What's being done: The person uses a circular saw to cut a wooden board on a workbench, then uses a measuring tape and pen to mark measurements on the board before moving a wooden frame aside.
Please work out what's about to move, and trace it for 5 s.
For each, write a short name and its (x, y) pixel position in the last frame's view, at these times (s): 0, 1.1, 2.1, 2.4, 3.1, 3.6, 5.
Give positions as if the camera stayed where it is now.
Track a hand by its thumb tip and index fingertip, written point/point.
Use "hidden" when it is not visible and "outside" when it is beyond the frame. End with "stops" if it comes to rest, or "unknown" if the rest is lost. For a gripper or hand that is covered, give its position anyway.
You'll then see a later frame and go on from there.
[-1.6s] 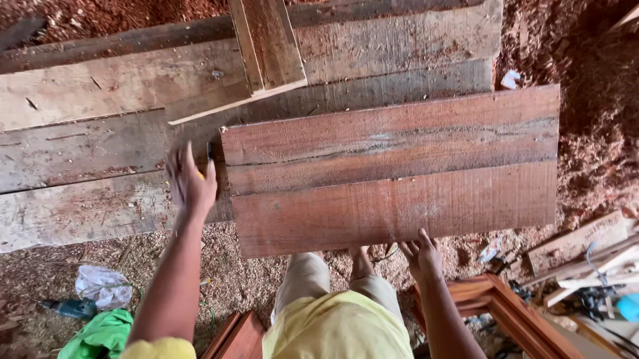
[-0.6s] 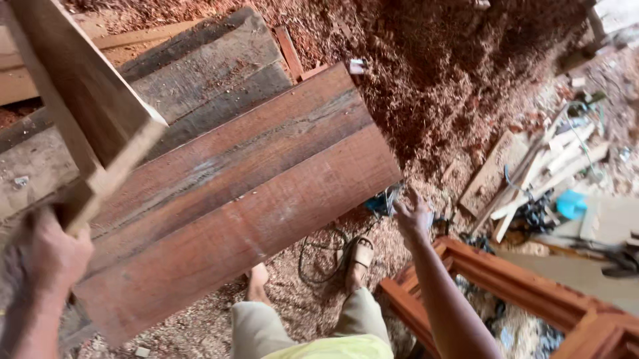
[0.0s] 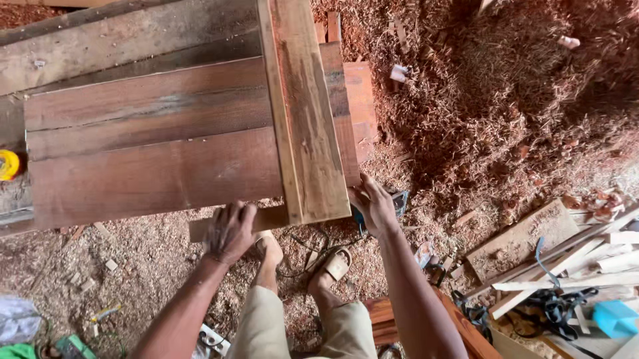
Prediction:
blue circular saw: (389, 206) (389, 206) (389, 206) (389, 206) (385, 213) (379, 250) (331, 228)
left hand: (256, 231)/(251, 212) (284, 216)/(284, 167) (278, 211)/(283, 161) (286, 212)/(285, 160) (281, 216)/(277, 162) (280, 214)/(284, 155) (274, 214)/(281, 158)
right hand: (365, 179)/(363, 170) (347, 165)/(351, 159) (367, 170)/(366, 170) (342, 245)/(352, 243) (355, 218)/(364, 206) (378, 254)/(384, 266) (304, 264)/(314, 263)

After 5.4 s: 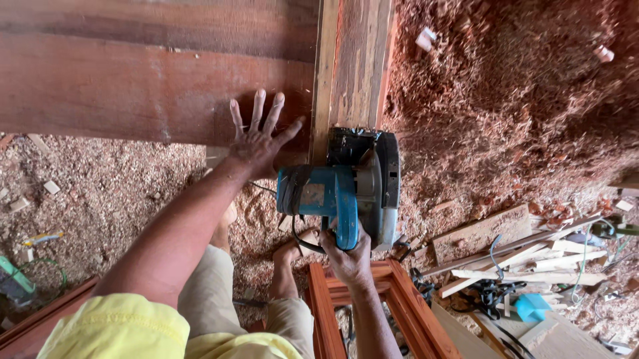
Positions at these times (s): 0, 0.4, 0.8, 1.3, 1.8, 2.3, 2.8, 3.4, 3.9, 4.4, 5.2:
blue circular saw: (341, 191) (342, 171) (344, 159) (353, 137) (358, 105) (364, 74) (364, 38) outside outside outside (454, 273)
left hand: (269, 171)/(300, 121) (279, 160)/(303, 120) (280, 162)/(304, 121) (279, 170)/(299, 126) (275, 173)/(298, 124) (280, 175)/(301, 131) (279, 177)/(304, 125) (276, 176)/(306, 124) (275, 172)/(302, 126) (274, 167)/(304, 123) (290, 184)/(308, 119)
right hand: (322, 234)/(329, 227) (324, 221)/(330, 212) (326, 205)/(332, 200) (330, 190)/(335, 187) (334, 165)/(339, 161) (338, 136)/(343, 133) (339, 101)/(346, 98) (345, 51)/(352, 51) (346, 6)/outside outside (438, 282)/(446, 281)

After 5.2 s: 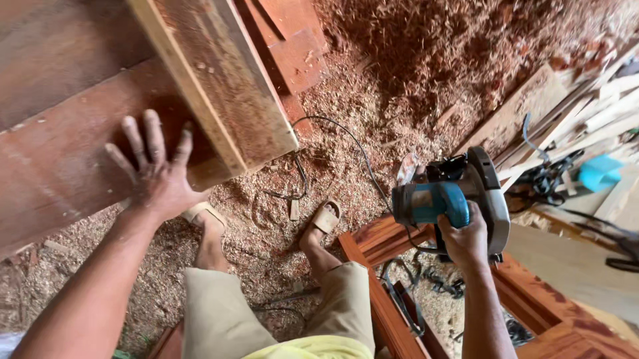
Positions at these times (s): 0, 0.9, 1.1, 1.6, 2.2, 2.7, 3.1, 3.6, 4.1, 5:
reddish-brown wooden board: (80, 110) (80, 110) (80, 110) (80, 110) (80, 110) (116, 121) (114, 115) (70, 192) outside outside
T-shaped wooden saw guide: (220, 80) (220, 80) (220, 80) (220, 80) outside outside outside stops
blue circular saw: (451, 202) (421, 145) (413, 128) (376, 128) (359, 134) stops
left hand: (219, 199)/(187, 123) (229, 187)/(199, 127) (239, 191)/(205, 128) (222, 199)/(189, 132) (50, 138)/(31, 118) outside outside outside/(34, 310) outside outside
right hand: (441, 217)/(452, 210) (395, 164)/(395, 151) (390, 147)/(387, 138) (352, 153)/(354, 142) (266, 120)/(284, 104) (250, 119)/(282, 95) (236, 126)/(248, 130) (228, 297)/(233, 290) outside (33, 280)/(62, 252)

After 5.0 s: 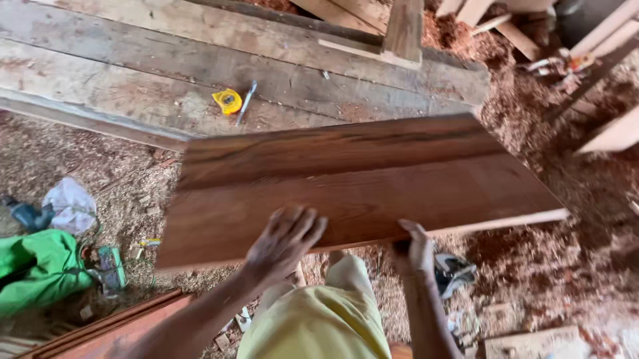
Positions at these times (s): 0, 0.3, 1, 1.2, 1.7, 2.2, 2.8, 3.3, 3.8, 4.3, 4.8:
reddish-brown wooden board: (349, 184) (412, 161) (410, 151) (398, 147) (364, 112) (372, 132) (395, 143) (395, 157) stops
yellow tape measure: (228, 101) (228, 101) (228, 101) (228, 101) (214, 104) (235, 107) (232, 109) (229, 105) (226, 147) (317, 194) (368, 229)
blue and silver pen: (246, 103) (246, 103) (246, 103) (246, 103) (247, 95) (227, 77) (221, 97) (214, 92) (219, 140) (297, 174) (328, 202)
left hand: (305, 237)/(321, 223) (359, 189)/(375, 179) (287, 147)/(286, 151) (250, 119)/(242, 114) (246, 105)/(238, 101) (231, 95)/(225, 90) (239, 111)/(221, 108) (237, 105)/(219, 105) (233, 153)/(217, 136) (312, 191)/(305, 186) (332, 211)/(330, 215)
right hand: (397, 223)/(397, 220) (438, 203)/(438, 201) (411, 194)/(404, 209) (409, 195)/(399, 205) (295, 157)/(307, 132) (268, 151)/(276, 121) (276, 149)/(281, 125) (278, 141)/(281, 123) (241, 132)/(239, 143) (315, 188)/(311, 190) (392, 236)/(381, 240)

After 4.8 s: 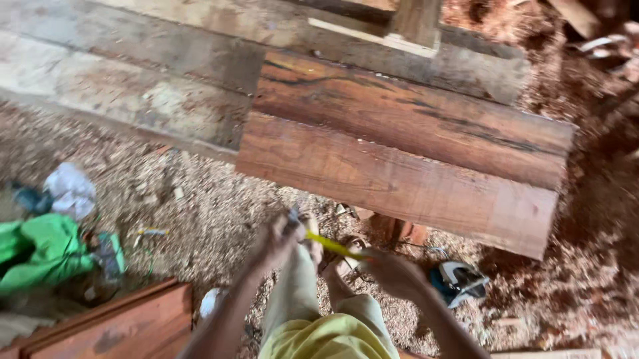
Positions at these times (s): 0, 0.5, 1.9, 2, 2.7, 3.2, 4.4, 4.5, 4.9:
yellow tape measure: (339, 248) (341, 201) (367, 199) (370, 198) (371, 199) (371, 199) (378, 200) stops
blue and silver pen: (294, 215) (228, 154) (407, 264) (414, 262) (396, 254) (403, 270) (427, 224) stops
left hand: (298, 226)/(297, 230) (236, 163)/(231, 169) (420, 256)/(423, 264) (423, 254)/(429, 264) (413, 254)/(414, 257) (420, 270)/(423, 267) (441, 225)/(445, 224) stops
right hand: (368, 259)/(357, 259) (447, 235)/(445, 234) (496, 237)/(500, 239) stops

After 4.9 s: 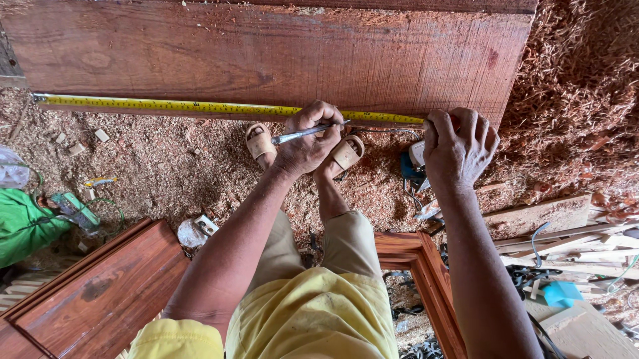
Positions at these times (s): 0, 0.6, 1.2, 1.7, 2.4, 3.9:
yellow tape measure: (238, 109) (234, 106) (232, 107) (227, 106) outside outside
blue and silver pen: (309, 132) (306, 132) (306, 122) (250, 135) outside outside
left hand: (334, 126)/(339, 125) (334, 126)/(339, 123) (336, 121)/(341, 118) (292, 133)/(299, 152) outside outside
right hand: (428, 119)/(434, 120) (428, 118)/(434, 119) (430, 116)/(436, 117) (408, 117)/(408, 112) outside outside

